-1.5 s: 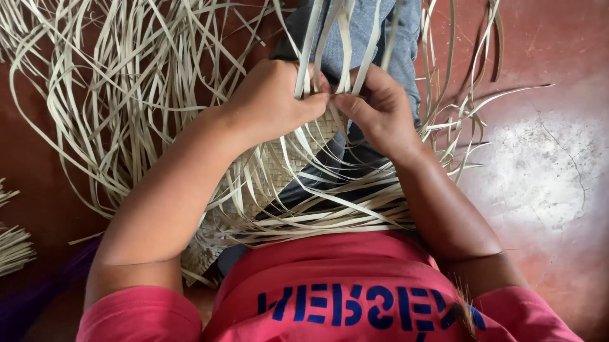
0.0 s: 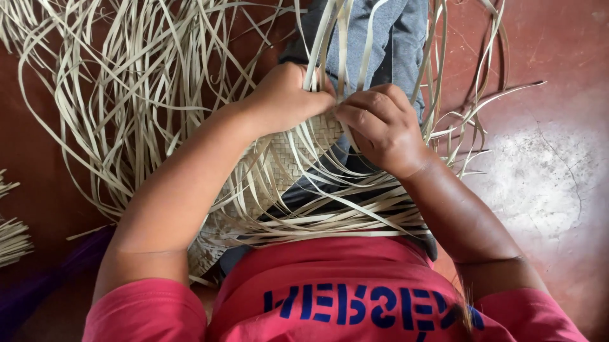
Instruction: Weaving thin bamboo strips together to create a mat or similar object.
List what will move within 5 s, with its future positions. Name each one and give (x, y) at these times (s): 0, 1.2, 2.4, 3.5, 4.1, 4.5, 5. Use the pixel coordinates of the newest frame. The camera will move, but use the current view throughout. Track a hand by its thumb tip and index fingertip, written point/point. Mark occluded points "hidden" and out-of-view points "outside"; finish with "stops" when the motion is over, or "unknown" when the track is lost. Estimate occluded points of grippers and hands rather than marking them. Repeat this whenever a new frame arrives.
left hand: (326, 104)/(332, 102) (337, 104)/(324, 120) (322, 98)/(327, 94) (323, 94)/(334, 93) (333, 96)/(332, 94) (330, 96)/(328, 109) (327, 86)/(327, 98)
right hand: (341, 112)/(336, 108) (361, 95)/(357, 95) (346, 105)/(347, 84) (338, 119)/(347, 109) (365, 116)/(376, 115) (343, 126)/(350, 130) (346, 121)/(346, 117)

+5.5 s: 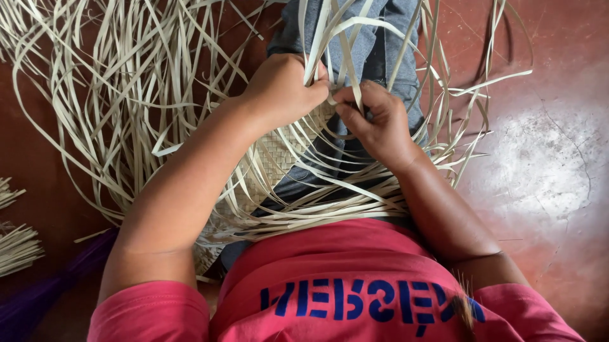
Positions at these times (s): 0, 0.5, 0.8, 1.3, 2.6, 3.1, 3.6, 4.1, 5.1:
partly woven bamboo mat: (266, 160) (268, 159) (269, 158) (273, 159) (266, 163) (266, 163) (265, 162) (266, 151) (279, 155)
left hand: (319, 82)/(322, 89) (322, 88)/(325, 92) (321, 92)/(325, 92) (336, 90)/(307, 107) (323, 88)/(325, 90) (324, 86)/(327, 91) (334, 92)/(326, 89) (323, 69)/(319, 67) (344, 91)/(345, 69)
right hand: (340, 111)/(339, 102) (350, 79)/(342, 86) (374, 39)/(365, 30) (342, 71)/(348, 57) (345, 71)/(342, 71) (354, 108)/(347, 101) (333, 70)/(336, 62) (366, 35)/(419, 32) outside

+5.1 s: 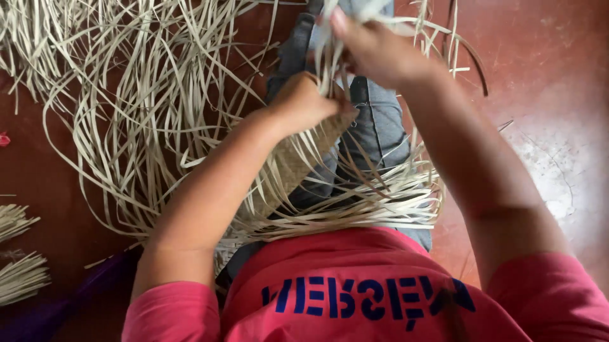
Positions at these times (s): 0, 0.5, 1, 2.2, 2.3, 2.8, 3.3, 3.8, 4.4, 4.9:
left hand: (338, 109)/(338, 90) (332, 94)/(330, 105) (349, 103)/(331, 96) (336, 119)/(342, 113) (336, 119)/(340, 112) (331, 97)/(336, 90) (334, 95)/(339, 87) (338, 99)/(343, 90) (310, 47)/(305, 56) (339, 78)/(335, 83)
right hand: (341, 20)/(322, 29) outside (342, 111)/(342, 107) (356, 99)/(344, 106) (348, 108)/(344, 106) (351, 117)/(345, 108) (348, 123)/(345, 110) (355, 119)/(348, 111) (344, 106)/(344, 106) (343, 106)/(342, 102)

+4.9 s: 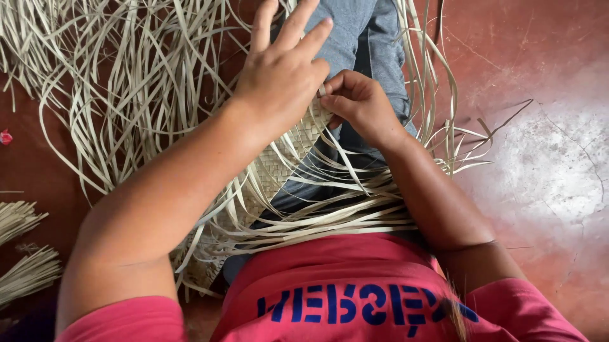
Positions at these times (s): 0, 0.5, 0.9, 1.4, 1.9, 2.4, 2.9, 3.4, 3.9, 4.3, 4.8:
left hand: (318, 70)/(314, 75) (303, 87)/(302, 93) (300, 86)/(301, 90) (317, 81)/(307, 81) (313, 81)/(311, 86) (308, 83)/(317, 85) (302, 81)/(313, 77) (313, 76)/(311, 83) (315, 81)/(311, 88) (309, 79)/(306, 87) (321, 77)/(316, 83)

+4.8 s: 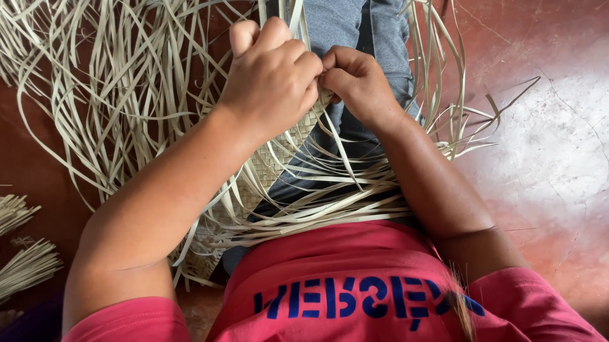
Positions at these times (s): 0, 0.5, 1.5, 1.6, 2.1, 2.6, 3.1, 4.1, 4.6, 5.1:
left hand: (315, 62)/(310, 69) (309, 72)/(304, 76) (301, 74)/(299, 87) (300, 75)/(295, 90) (303, 74)/(300, 81) (307, 76)/(305, 83) (286, 54)/(285, 55) (273, 80)/(275, 71) (252, 78)/(255, 83) (265, 84)/(265, 78)

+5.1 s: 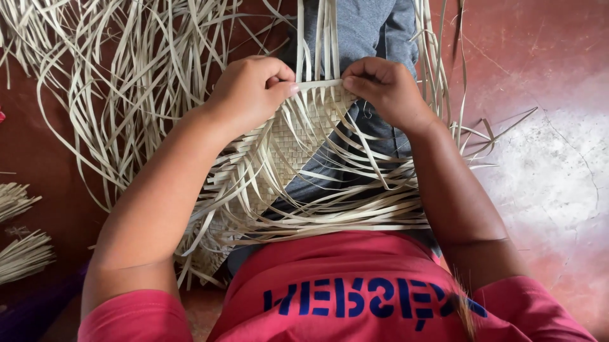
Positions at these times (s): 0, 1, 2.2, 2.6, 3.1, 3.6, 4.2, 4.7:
left hand: (292, 88)/(291, 82) (293, 86)/(293, 88) (301, 84)/(305, 87) (308, 82)/(306, 87) (308, 77)/(308, 79) (317, 82)/(314, 82) (315, 84)/(314, 85) (310, 91)/(314, 91)
right hand: (348, 83)/(345, 83) (351, 81)/(349, 84) (309, 111)/(311, 103) (315, 105)/(317, 97) (416, 137)/(424, 149) (330, 105)/(338, 102) (334, 105)/(331, 99) (328, 88)/(327, 68)

